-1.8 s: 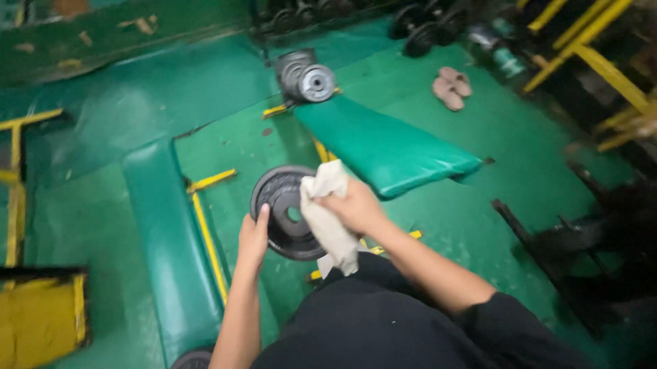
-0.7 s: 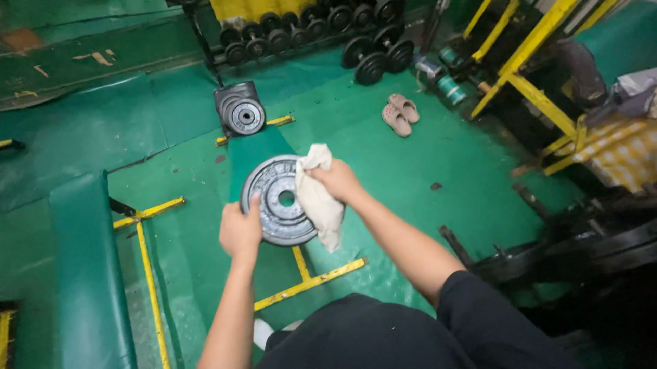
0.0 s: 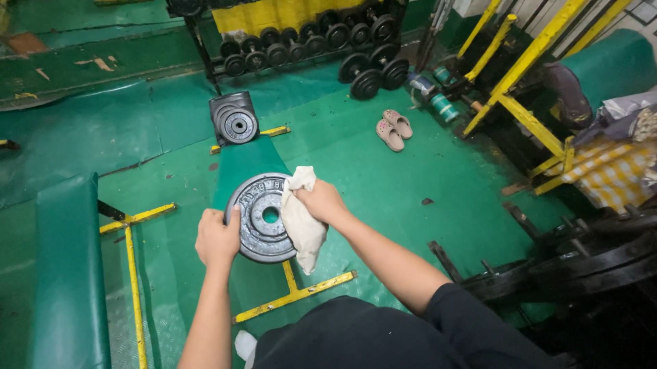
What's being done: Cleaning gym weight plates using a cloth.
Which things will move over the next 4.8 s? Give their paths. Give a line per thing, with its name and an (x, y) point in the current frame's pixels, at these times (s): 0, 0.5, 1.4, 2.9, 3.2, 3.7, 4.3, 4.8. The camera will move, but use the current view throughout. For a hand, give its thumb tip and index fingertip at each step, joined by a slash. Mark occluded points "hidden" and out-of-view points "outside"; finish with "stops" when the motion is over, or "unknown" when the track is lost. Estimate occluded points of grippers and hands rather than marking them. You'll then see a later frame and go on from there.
black round weight plate: (270, 216) (271, 218) (273, 221) (275, 227) (271, 228) (267, 231) (269, 227) (272, 227)
off-white cleaning cloth: (302, 219) (308, 222) (332, 244) (298, 207) (291, 217) (289, 218) (294, 214) (288, 240)
left hand: (237, 207)/(228, 223) (235, 208)/(228, 222) (237, 206)/(228, 217) (239, 209)/(235, 219) (235, 212)/(226, 207) (229, 217)/(230, 201) (230, 215)/(229, 200) (224, 218)/(228, 201)
right hand: (295, 191)/(304, 190) (306, 195)/(308, 187) (320, 220)/(313, 216) (250, 211)/(257, 201) (245, 219)/(250, 208) (245, 219)/(249, 207) (245, 212)/(252, 202) (239, 256)/(238, 246)

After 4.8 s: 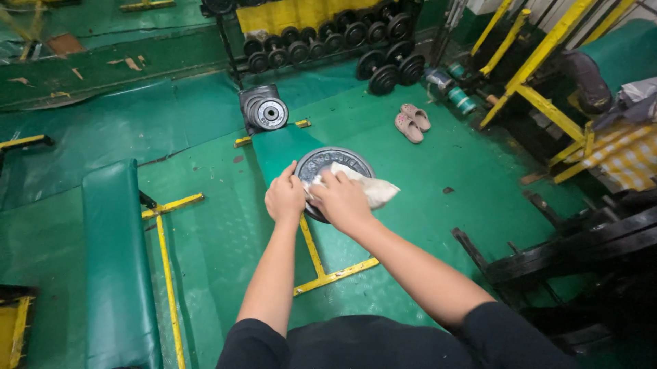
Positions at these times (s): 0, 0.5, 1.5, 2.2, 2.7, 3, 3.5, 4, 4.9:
off-white cleaning cloth: (359, 188) (387, 179) (385, 175) (351, 168) (391, 177) (369, 198) (365, 162) (388, 193) (385, 162)
right hand: (314, 203)/(314, 194) (346, 173)/(351, 163) (343, 172)/(346, 162) (308, 175)/(309, 170) (350, 174)/(353, 167) (331, 209)/(326, 196) (321, 161)/(325, 154) (350, 195)/(348, 183) (342, 156)/(346, 151)

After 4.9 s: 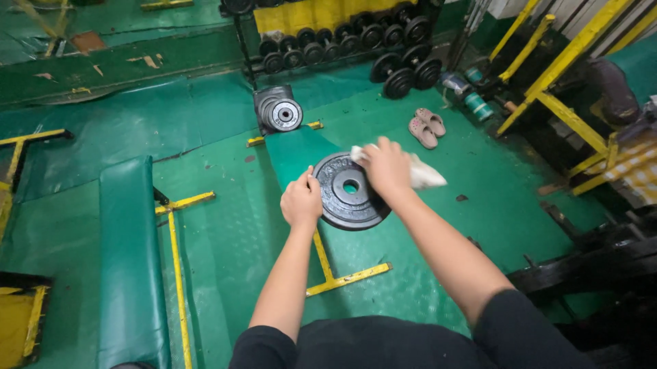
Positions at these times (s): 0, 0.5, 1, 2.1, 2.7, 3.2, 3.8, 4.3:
off-white cleaning cloth: (406, 169) (399, 219) (379, 174) (375, 173) (397, 211) (411, 177) (419, 175) (415, 173)
right hand: (362, 162)/(366, 156) (357, 223)/(353, 211) (331, 173)/(335, 170) (329, 170)/(331, 167) (360, 216)/(357, 202) (366, 170)/(369, 165) (382, 186)/(378, 174) (389, 194)/(381, 184)

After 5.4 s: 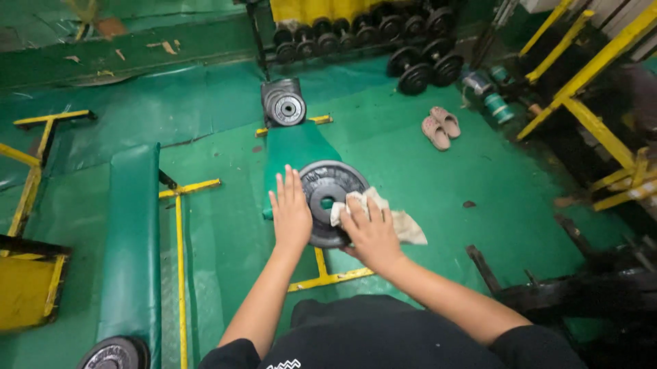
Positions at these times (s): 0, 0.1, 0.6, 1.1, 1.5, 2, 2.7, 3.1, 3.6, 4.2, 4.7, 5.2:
black round weight plate: (328, 204) (329, 207) (332, 206) (334, 203) (332, 207) (332, 206) (335, 212) (335, 211) (347, 213) (340, 219) (331, 193) (331, 197)
off-white cleaning cloth: (380, 215) (378, 221) (384, 215) (392, 207) (397, 203) (398, 195) (405, 203) (400, 202) (417, 197) (378, 224) (355, 240) (407, 233)
left hand: (300, 200)/(292, 172) (301, 204)/(295, 174) (334, 253)/(321, 192) (327, 248)/(331, 192) (333, 254)/(329, 197) (338, 252)/(327, 197) (333, 257)/(334, 210) (310, 246)/(318, 204) (317, 243)/(328, 206) (337, 193)/(329, 179) (315, 188)/(307, 167) (310, 194)/(305, 170)
right hand: (344, 254)/(340, 212) (345, 253)/(335, 212) (350, 250)/(334, 209) (359, 247)/(339, 206) (363, 252)/(339, 209) (358, 231)/(339, 202) (368, 238)/(343, 214) (361, 235)/(338, 211) (378, 236)/(355, 216) (358, 216)/(356, 199) (356, 190)/(349, 186) (372, 208)/(384, 213)

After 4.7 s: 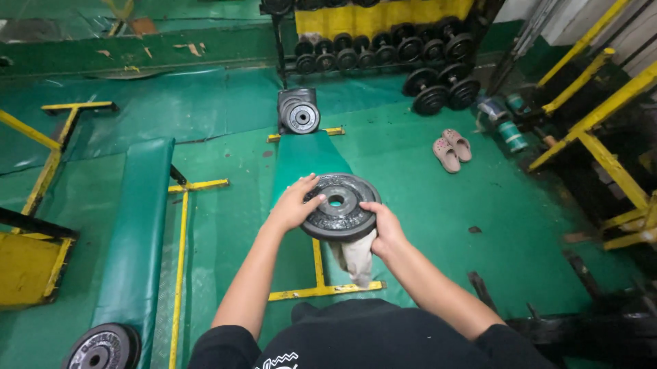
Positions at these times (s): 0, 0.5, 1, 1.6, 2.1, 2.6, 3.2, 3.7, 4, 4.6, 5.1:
black round weight plate: (337, 204) (336, 209) (335, 212) (334, 218) (336, 212) stops
off-white cleaning cloth: (355, 254) (408, 252) (369, 203) (366, 193) (365, 229) (361, 225) (365, 192) (380, 229) (367, 228) (363, 193) (374, 222)
left hand: (321, 198)/(316, 177) (315, 203)/(313, 179) (308, 199)/(312, 179) (305, 195)/(304, 175) stops
right hand: (361, 204)/(355, 199) (376, 223)/(387, 229) (331, 217)/(335, 202) (323, 191)/(320, 182) (324, 244)/(310, 220) (326, 234)/(310, 218) (349, 198)/(339, 180) (357, 238)/(354, 220) (336, 239)/(326, 223) (342, 192)/(337, 183) (356, 234)/(349, 217)

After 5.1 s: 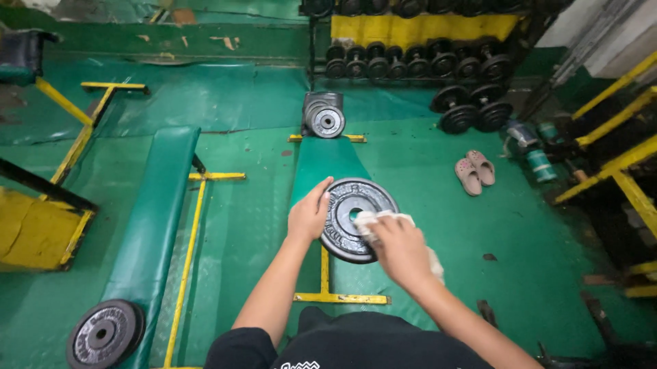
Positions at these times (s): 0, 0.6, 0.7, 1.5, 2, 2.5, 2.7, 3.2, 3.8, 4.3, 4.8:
off-white cleaning cloth: (396, 234) (375, 205) (381, 201) (401, 241) (370, 220) (397, 212) (401, 226) (384, 237) (368, 203) (398, 228) (386, 244)
right hand: (376, 243)/(371, 225) (341, 200)/(337, 192) (354, 194)/(348, 187) (375, 246)/(367, 229) (342, 219)/(333, 205) (381, 211)/(376, 200) (389, 234)/(382, 218) (349, 243)/(343, 230) (348, 201)/(344, 195) (395, 237)/(392, 223) (357, 250)/(352, 239)

